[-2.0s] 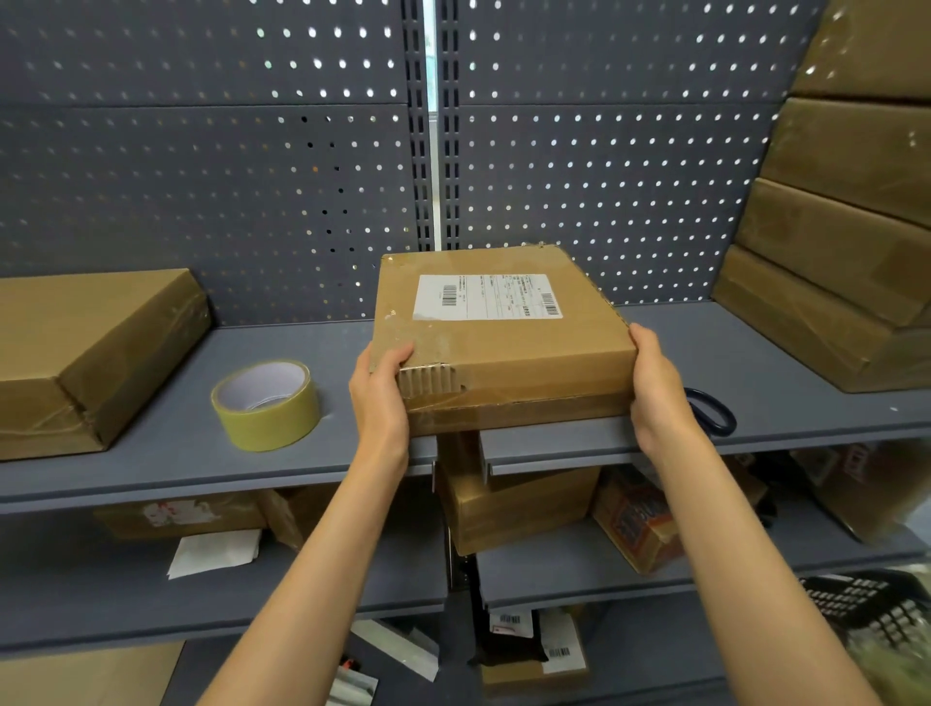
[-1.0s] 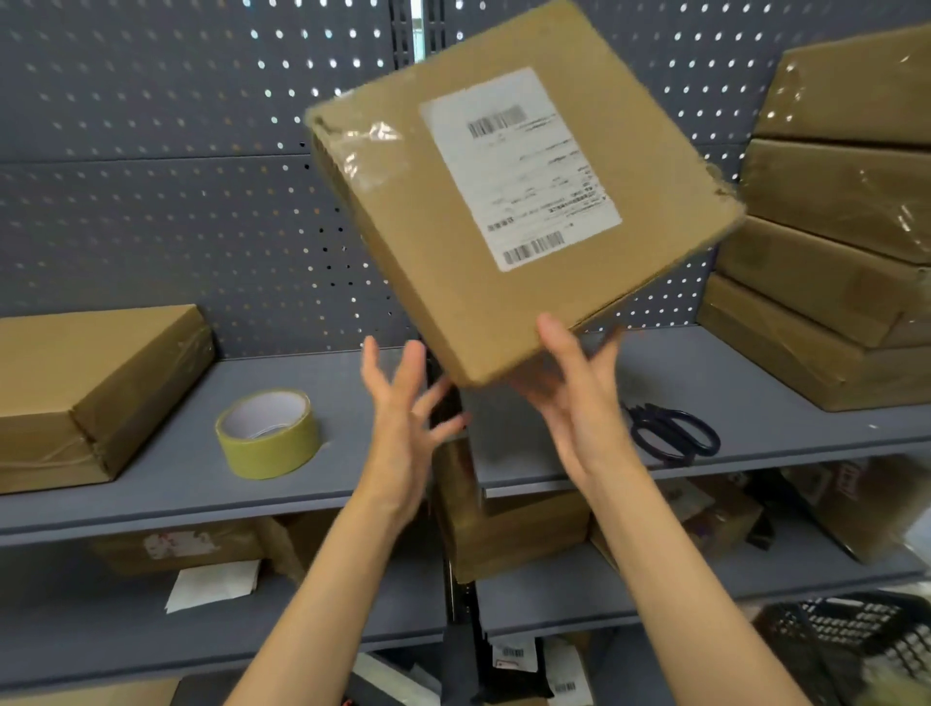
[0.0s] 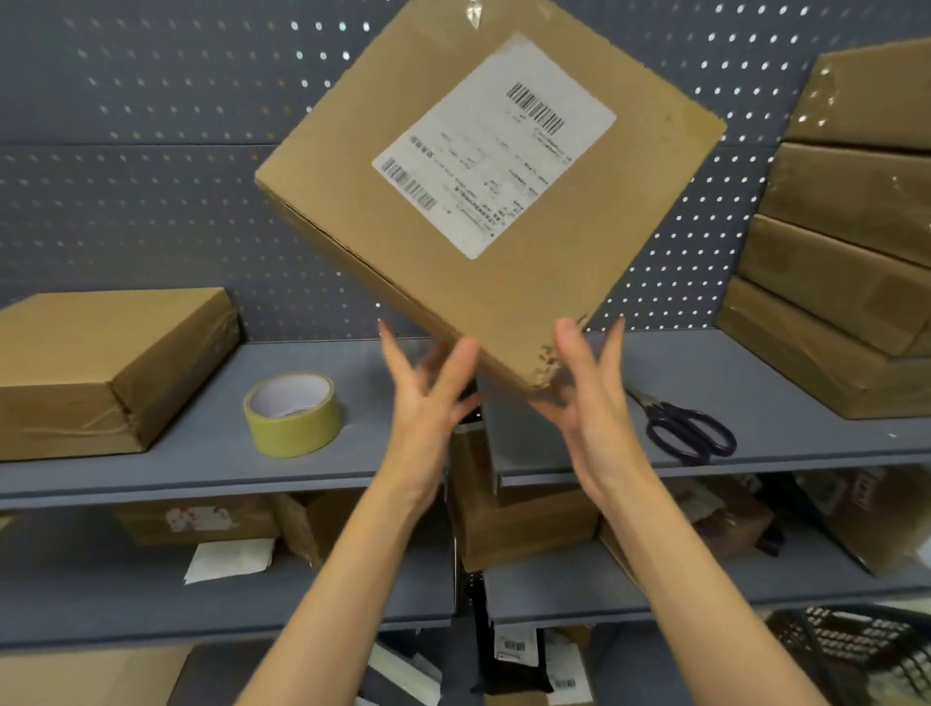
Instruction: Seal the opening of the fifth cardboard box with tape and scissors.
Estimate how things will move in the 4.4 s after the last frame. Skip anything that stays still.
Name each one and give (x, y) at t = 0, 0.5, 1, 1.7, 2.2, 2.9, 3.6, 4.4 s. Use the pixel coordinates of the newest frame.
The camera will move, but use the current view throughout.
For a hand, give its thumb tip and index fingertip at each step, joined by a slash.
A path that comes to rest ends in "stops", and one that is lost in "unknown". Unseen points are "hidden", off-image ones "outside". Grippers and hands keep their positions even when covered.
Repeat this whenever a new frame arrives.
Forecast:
cardboard box with white shipping label: (492, 182) (509, 287) (506, 365) (505, 360) stops
yellowish roll of clear tape: (292, 413) (292, 413) (292, 413) (292, 413) (292, 413) (292, 413) (317, 389) (378, 402)
left hand: (502, 356)/(388, 303) (413, 363)/(409, 349) (404, 370)/(420, 373) (415, 360)/(390, 325) (411, 386)/(416, 351) (365, 379)/(351, 358) (333, 385)/(314, 389) (396, 385)/(392, 386)
right hand: (545, 331)/(609, 308) (615, 316)/(645, 303) (596, 362)/(605, 358) (574, 351)/(642, 320) (437, 388)/(435, 359) (448, 376)/(444, 347) (439, 367)/(424, 357) (404, 327)/(380, 316)

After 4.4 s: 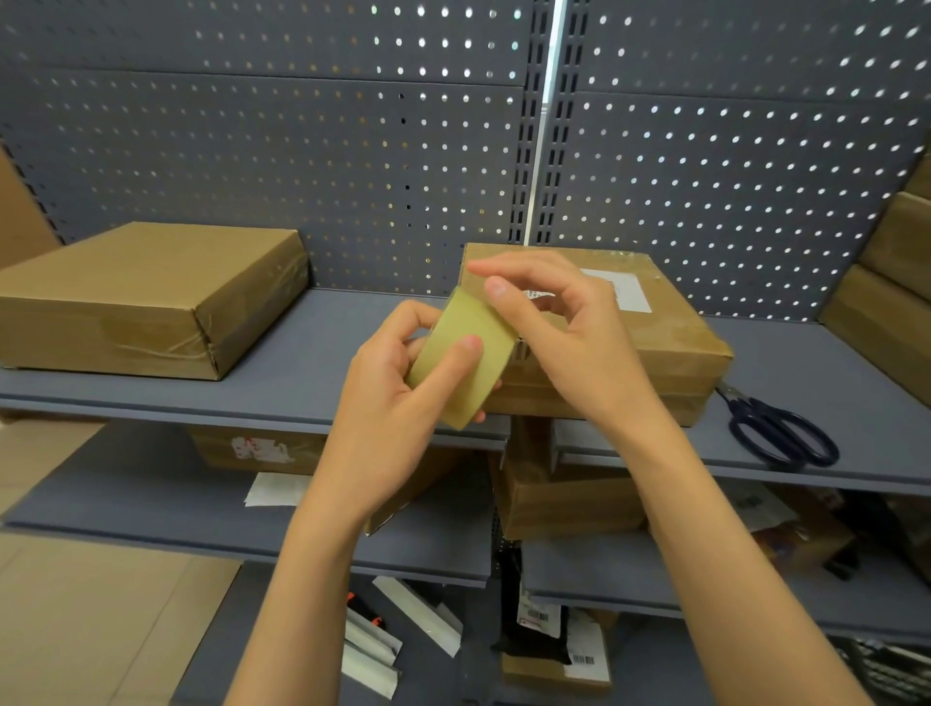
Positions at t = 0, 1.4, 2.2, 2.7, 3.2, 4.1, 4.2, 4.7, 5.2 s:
yellowish roll of clear tape: (463, 357) (452, 428) (476, 519) (479, 451) (483, 417) (470, 399) (468, 394) (477, 415) (484, 460)
left hand: (479, 340)/(472, 342) (455, 392)/(468, 412) (496, 450)/(497, 485) (506, 411)/(520, 407) (505, 378)/(522, 378) (492, 368)/(510, 376) (493, 366)/(509, 376) (494, 381)/(505, 395) (491, 396)/(490, 416)
right hand: (490, 280)/(466, 265) (479, 316)/(478, 321) (482, 361)/(487, 369) (463, 292)/(467, 298) (461, 285)/(465, 290) (467, 271)/(471, 293) (461, 293)/(465, 319) (463, 321)/(449, 298) (463, 322)/(449, 298)

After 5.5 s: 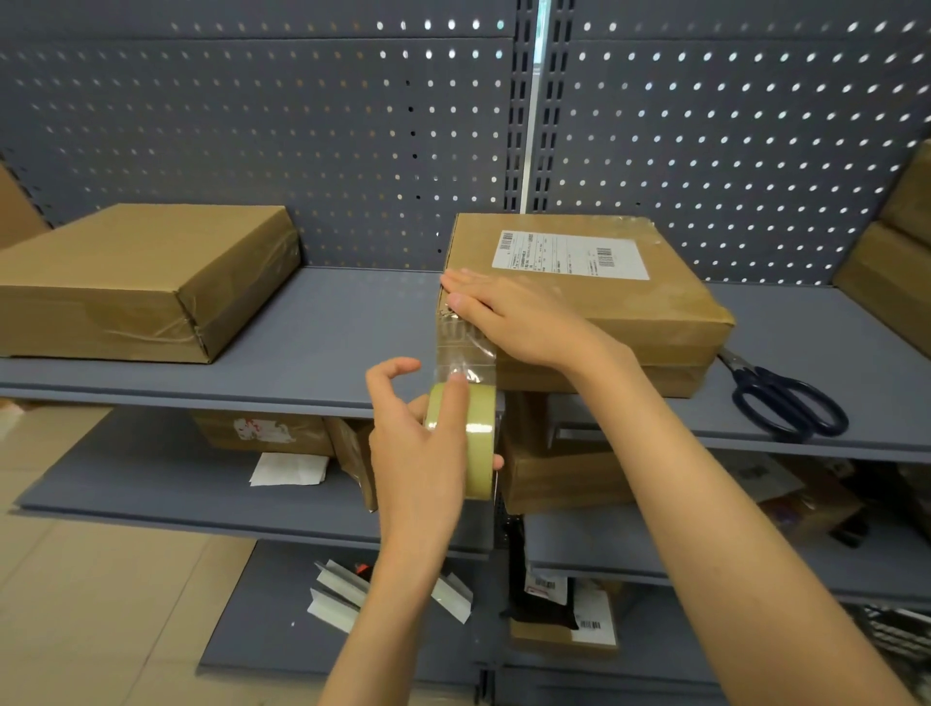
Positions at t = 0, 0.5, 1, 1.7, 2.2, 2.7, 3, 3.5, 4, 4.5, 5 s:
dark blue-handled scissors: (777, 396) (777, 396) (777, 396) (777, 396) (777, 396) (757, 383) (757, 384) (788, 341) (595, 356) (609, 394) (562, 408)
left hand: (460, 366)/(428, 355) (447, 368)/(444, 369) (445, 369)/(444, 368) (439, 369)/(447, 372) (445, 363)/(448, 366) (448, 364)/(447, 364) (446, 366)/(447, 367) (444, 367)/(446, 371) (439, 367)/(444, 368) (434, 368)/(435, 364) (436, 367)/(445, 366)
right hand: (451, 293)/(437, 272) (453, 292)/(439, 279) (453, 291)/(438, 270) (452, 283)/(440, 285) (619, 266)/(609, 263) (763, 364)/(769, 344) (763, 389)/(785, 377) (793, 348)/(816, 349) (572, 394)/(613, 357) (578, 436)/(626, 400) (538, 443)/(571, 409)

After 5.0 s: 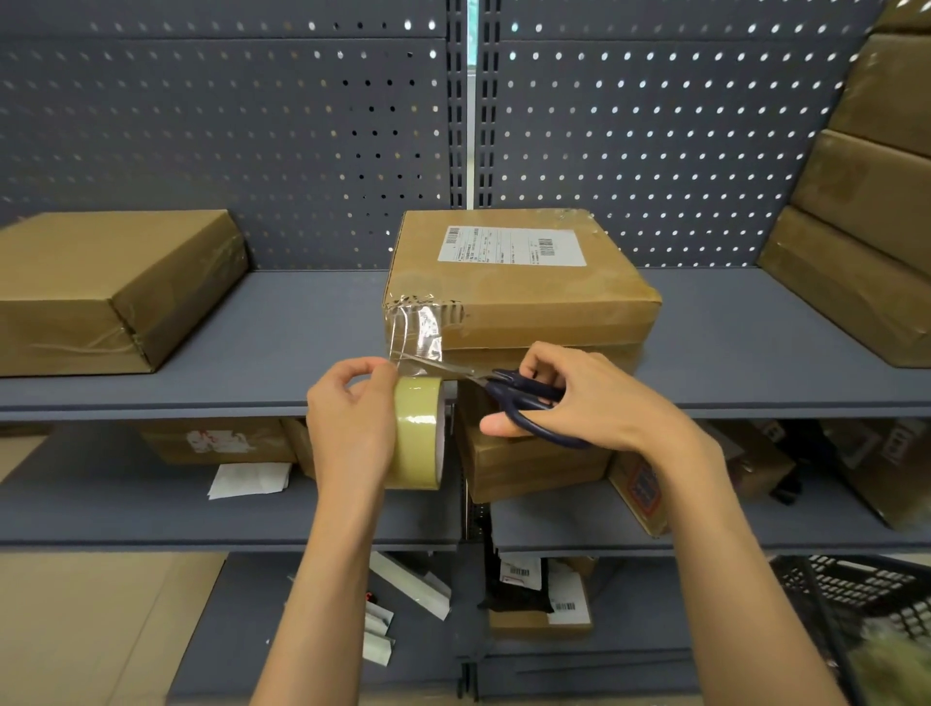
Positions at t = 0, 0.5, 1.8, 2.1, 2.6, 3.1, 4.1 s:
yellowish roll of clear tape: (416, 432) (413, 430) (453, 426) (477, 427) (483, 428) (490, 435) (460, 439)
dark blue-handled scissors: (502, 387) (483, 383) (658, 275) (691, 328) (677, 361) (693, 367) (693, 367)
left hand: (385, 359)/(394, 358) (381, 359)/(395, 358) (422, 351)/(437, 357) (452, 349)/(467, 353) (459, 351)/(472, 356) (470, 353)/(483, 362) (447, 358)/(455, 368)
right hand: (482, 422)/(517, 390) (474, 414)/(512, 404) (634, 291)/(671, 288) (680, 335)/(715, 340) (679, 354)/(707, 369) (515, 336)/(504, 322) (451, 357)/(441, 338)

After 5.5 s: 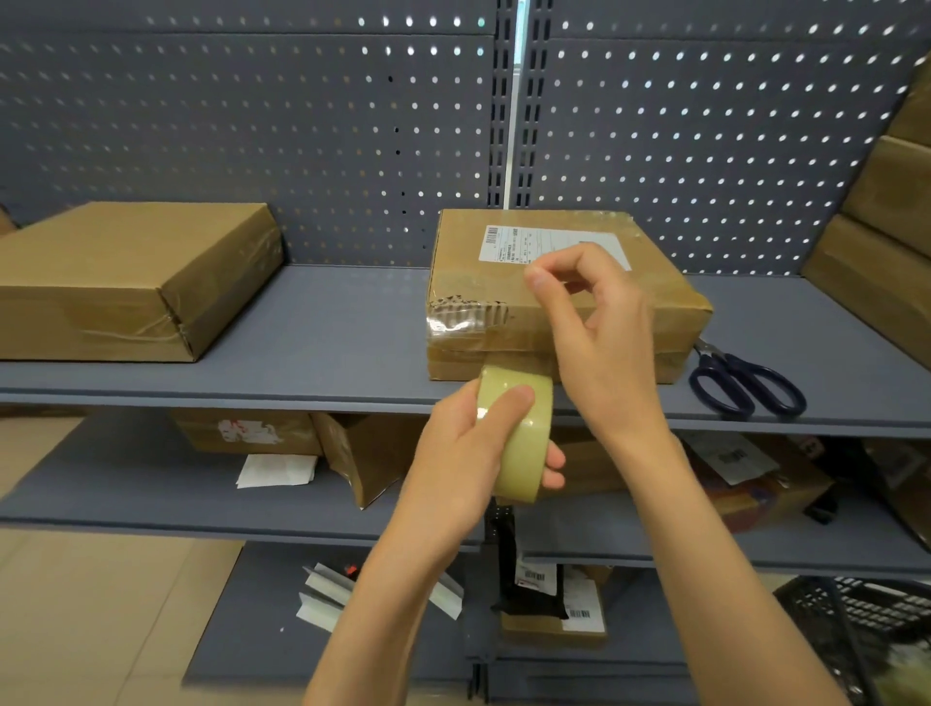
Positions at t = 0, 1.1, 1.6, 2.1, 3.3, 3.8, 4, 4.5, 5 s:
yellowish roll of clear tape: (515, 432) (509, 411) (500, 417) (495, 460) (489, 471) (486, 464) stops
left hand: (532, 389)/(550, 406) (506, 344)/(532, 361) (505, 365)/(526, 376) (505, 401)/(489, 422) (478, 401)/(471, 381) (474, 398)/(480, 394) stops
right hand: (538, 261)/(528, 269) (484, 250)/(487, 234) (467, 291)/(457, 261) (464, 290)/(458, 259) (467, 288)/(458, 261) (468, 289)/(458, 260) (468, 288)/(458, 259) (530, 269)/(510, 249) (735, 308)/(726, 285)

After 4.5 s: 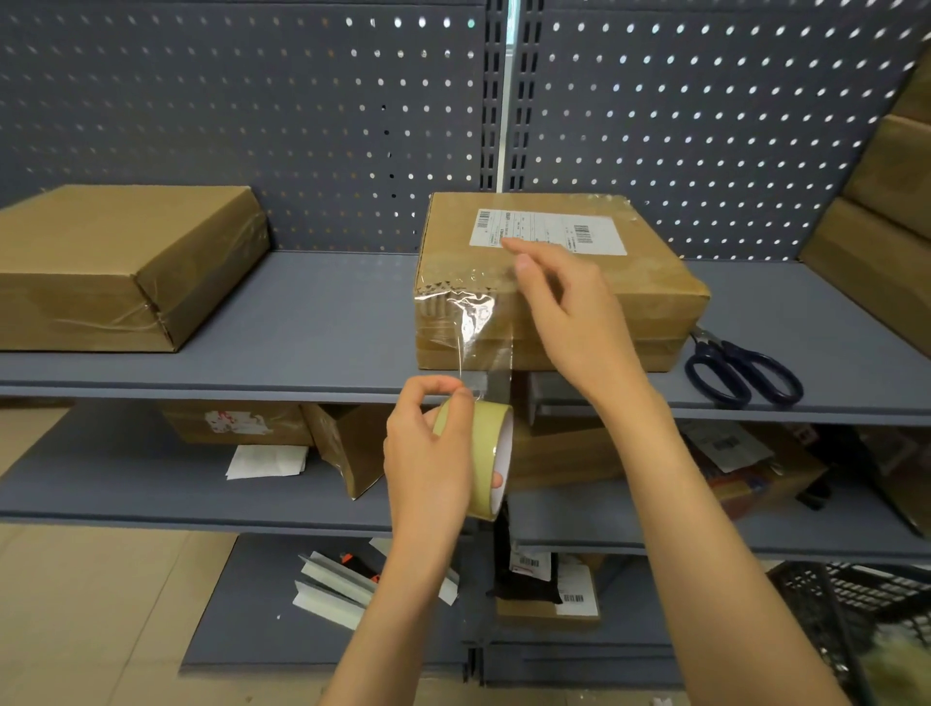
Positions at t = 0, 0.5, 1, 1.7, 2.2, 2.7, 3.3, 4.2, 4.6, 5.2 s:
dark blue-handled scissors: (735, 365) (735, 365) (729, 359) (635, 346) (632, 409) (610, 409) (574, 411) (563, 414) (548, 424) (777, 274)
left hand: (466, 388)/(467, 383) (462, 386)/(470, 381) (464, 386)/(469, 380) (466, 383)/(475, 381) (464, 385)/(472, 381) (463, 383)/(470, 377) (461, 383)/(469, 380) (444, 387)/(458, 386) (429, 394)/(444, 396) (456, 385)/(472, 388)
right hand: (521, 253)/(501, 232) (733, 293)/(724, 270) (714, 361)/(752, 370) (578, 389)/(623, 350) (590, 444)/(626, 405) (574, 441)/(610, 410) (547, 437)/(581, 422) (539, 448)/(584, 432) (525, 459)/(568, 438) (720, 293)/(746, 276)

